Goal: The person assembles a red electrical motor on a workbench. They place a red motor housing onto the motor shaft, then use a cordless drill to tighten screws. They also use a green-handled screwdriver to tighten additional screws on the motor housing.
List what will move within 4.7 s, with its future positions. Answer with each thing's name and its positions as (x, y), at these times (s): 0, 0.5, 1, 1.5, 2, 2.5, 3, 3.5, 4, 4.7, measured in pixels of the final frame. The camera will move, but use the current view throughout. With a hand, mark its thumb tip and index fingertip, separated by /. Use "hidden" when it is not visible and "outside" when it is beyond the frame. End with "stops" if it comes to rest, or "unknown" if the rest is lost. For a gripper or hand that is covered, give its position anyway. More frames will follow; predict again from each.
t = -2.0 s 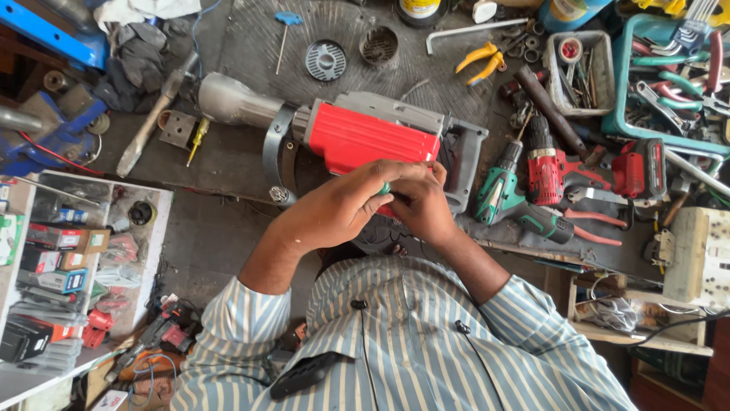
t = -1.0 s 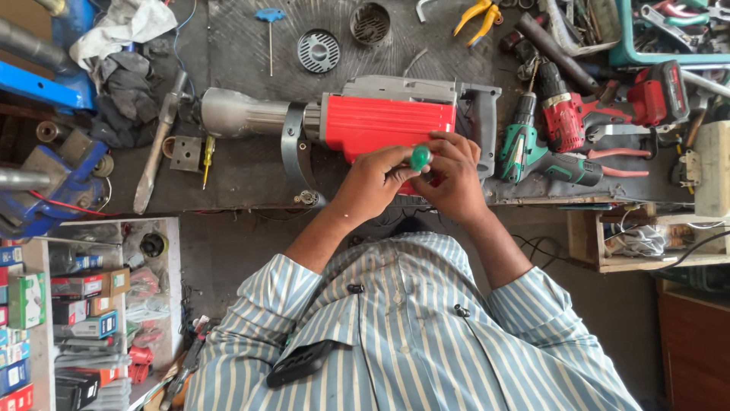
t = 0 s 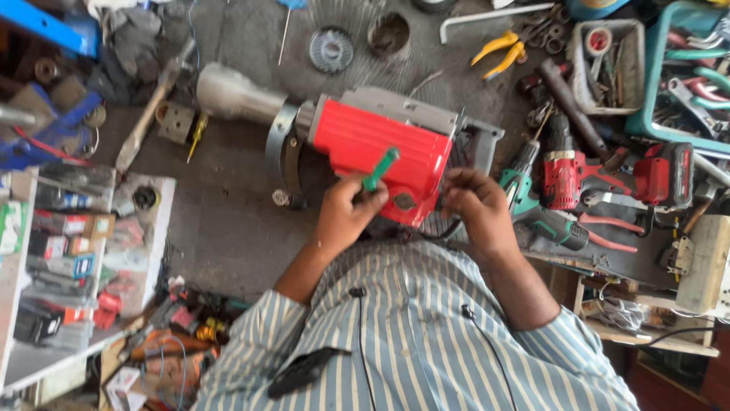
green-handled screwdriver: (374, 178) (381, 193) (381, 183) (378, 161) (366, 18) (326, 14) (369, 173) (420, 176) (617, 135) (406, 202)
round dark metal cover cap: (404, 201) (404, 201) (404, 201) (402, 179) (386, 39) hidden hidden hidden hidden hidden
left hand: (385, 193)/(379, 189) (391, 203)/(389, 194) (391, 200)/(388, 192) (389, 181)/(387, 184) (382, 28)/(370, 42) (339, 24)/(342, 16) (388, 185)/(386, 178) (408, 199)/(408, 181) (370, 222)/(373, 215) (391, 210)/(381, 205)
right hand: (446, 190)/(442, 179) (418, 213)/(418, 203) (418, 212)/(420, 203) (424, 191)/(424, 182) (456, 158)/(436, 147) (391, 33)/(383, 15) (443, 102)/(442, 85) (435, 202)/(443, 152) (628, 125)/(641, 105) (446, 190)/(446, 177)

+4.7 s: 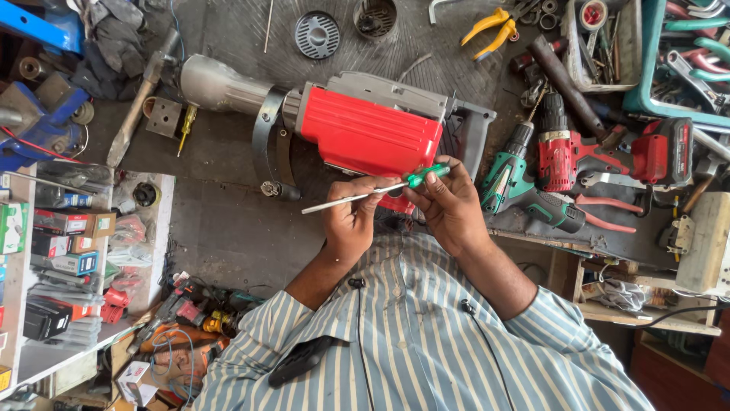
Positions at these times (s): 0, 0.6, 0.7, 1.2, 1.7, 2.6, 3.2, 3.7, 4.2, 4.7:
green-handled screwdriver: (394, 187) (416, 182) (414, 179) (417, 175) (396, 172) (406, 175) (391, 184) (408, 174) (405, 173) (438, 156)
left hand: (377, 195)/(367, 191) (364, 184)/(381, 184) (379, 199)/(383, 194) (399, 198)/(398, 188) (401, 186)/(392, 175) (399, 204)/(424, 171) (407, 200)/(412, 174) (398, 182)/(403, 150) (400, 189)/(402, 170) (411, 201)/(395, 183)
right hand: (435, 173)/(435, 160) (437, 177)/(452, 148) (433, 175)/(450, 148) (410, 186)/(421, 144) (403, 153)/(378, 146) (382, 201)/(380, 176) (401, 186)/(394, 177) (393, 191)/(388, 182) (391, 193)/(394, 182) (408, 183)/(408, 176)

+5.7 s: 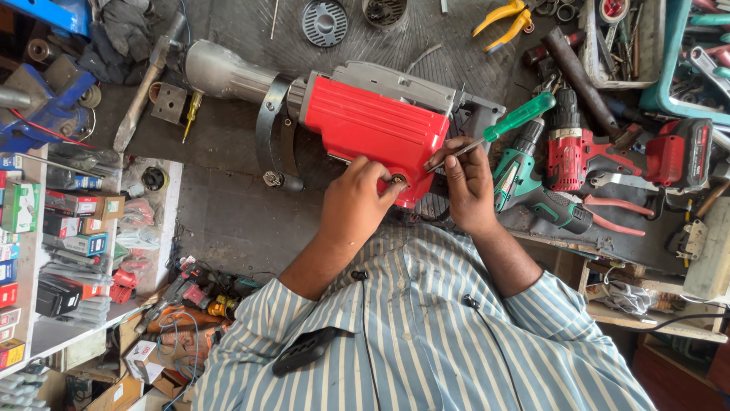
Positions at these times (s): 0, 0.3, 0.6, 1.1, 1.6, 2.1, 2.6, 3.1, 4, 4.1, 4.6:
green-handled screwdriver: (490, 135) (489, 132) (489, 130) (488, 130) (483, 128) (483, 126) (484, 125) (484, 125) (393, 155) (364, 172) (263, 197)
small brush holder plug: (397, 180) (396, 181) (388, 135) hidden hidden hidden hidden hidden hidden hidden hidden
round metal cup of screws: (384, 9) (384, 9) (384, 9) (384, 9) outside outside (385, 4) outside stops
round slotted vent cover: (325, 23) (325, 23) (325, 23) (325, 23) (325, 23) (325, 24) (325, 26) (324, 27) outside stops
left hand: (401, 186)/(382, 181) (400, 188)/(387, 183) (392, 140)/(384, 143) outside (401, 31)/(403, 28) (396, 17)/(393, 3) (378, 35)/outside (355, 27)/outside (406, 192)/(426, 153) (394, 190)/(412, 169) (283, 186)/(279, 167)
right hand: (450, 159)/(448, 146) (449, 159)/(447, 144) (448, 158)/(447, 143) (448, 159)/(445, 143) (446, 158)/(442, 142) (447, 155)/(443, 139) (447, 155)/(443, 139) (448, 155)/(445, 138) (403, 199)/(404, 194) (399, 211)/(399, 197) (462, 182)/(447, 161)

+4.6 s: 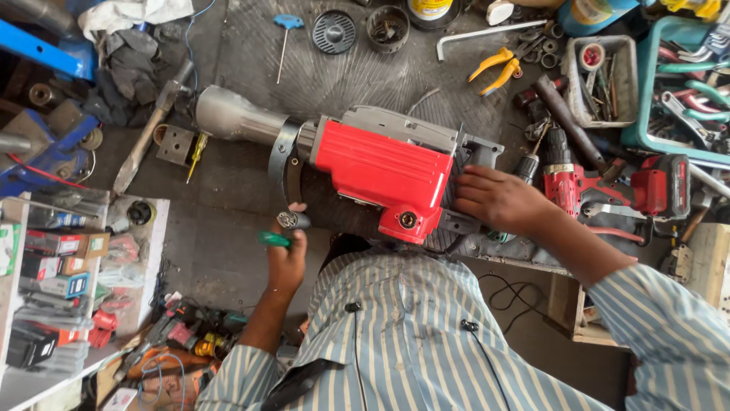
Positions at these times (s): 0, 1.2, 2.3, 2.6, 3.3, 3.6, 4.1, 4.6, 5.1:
red and grey demolition hammer: (360, 159) (365, 180) stops
green-handled screwdriver: (277, 240) (279, 153) (398, 231) (451, 281) (526, 260) (497, 247) (490, 244) (508, 237) (504, 218)
left hand: (298, 228)/(291, 209) (302, 152)/(289, 147) (406, 255)/(413, 218) (454, 293)/(440, 274) (450, 245)/(442, 234) (460, 240)/(451, 228) (494, 250)/(483, 242) (493, 245)/(491, 225) (482, 227)/(486, 219)
right hand: (472, 219)/(457, 200) (477, 221)/(459, 217) (470, 293)/(477, 292) (461, 301)/(481, 280) (523, 270)/(515, 254) (505, 262)/(500, 247) (500, 258)/(498, 238) (508, 250)/(507, 229) (522, 226)/(528, 199)

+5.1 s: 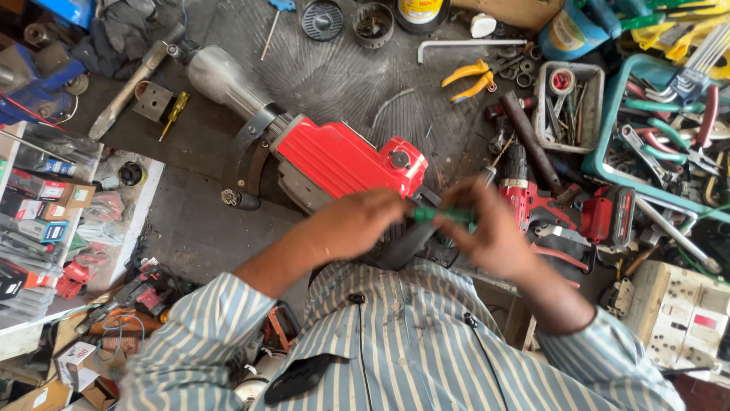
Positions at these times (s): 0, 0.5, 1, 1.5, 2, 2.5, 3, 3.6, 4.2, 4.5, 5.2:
green-handled screwdriver: (422, 213) (419, 133) (418, 132) (416, 135) (428, 146) (424, 141) (411, 142) (416, 134) (426, 135) (426, 135) (414, 144)
left hand: (398, 217)/(403, 211) (410, 161)/(411, 148) (410, 162)/(413, 151) (409, 163)/(411, 152) (402, 163)/(408, 153) (375, 126)/(377, 89) (436, 161)/(419, 130) (440, 159)/(422, 121) (419, 159)/(450, 137) (438, 144)/(435, 122) (438, 153)/(440, 112)
right hand: (438, 223)/(449, 199) (425, 121)/(402, 119) (427, 118)/(403, 127) (422, 125)/(400, 130) (429, 139)/(420, 133) (434, 127)/(428, 140) (403, 158)/(421, 143) (412, 161)/(416, 155) (415, 160)/(408, 155) (404, 168)/(419, 153) (404, 164)/(418, 145)

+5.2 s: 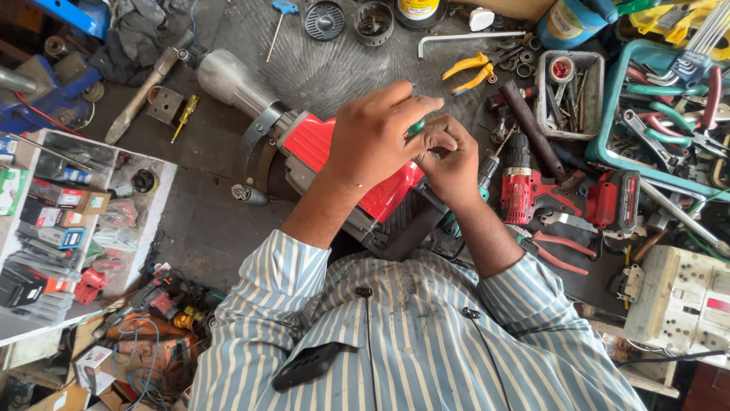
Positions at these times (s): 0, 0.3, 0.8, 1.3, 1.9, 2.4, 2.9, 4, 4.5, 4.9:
green-handled screwdriver: (415, 129) (426, 132) (419, 113) (414, 130) (426, 122) (414, 132) (409, 138) (396, 121) (363, 111) (368, 111)
left hand: (438, 135)/(439, 96) (427, 138)/(452, 106) (428, 135)/(462, 106) (438, 139)/(444, 97) (430, 139)/(448, 100) (402, 141)/(423, 104) (408, 149)/(432, 115) (401, 140)/(396, 88) (370, 120)/(343, 72) (376, 122)/(367, 78)
right hand: (406, 151)/(419, 132) (418, 147)/(417, 127) (420, 149)/(422, 128) (414, 152)/(422, 126) (414, 141)/(416, 130) (410, 144)/(411, 128) (403, 155)/(406, 146) (404, 163)/(410, 153) (409, 158)/(414, 153) (425, 119)/(432, 117)

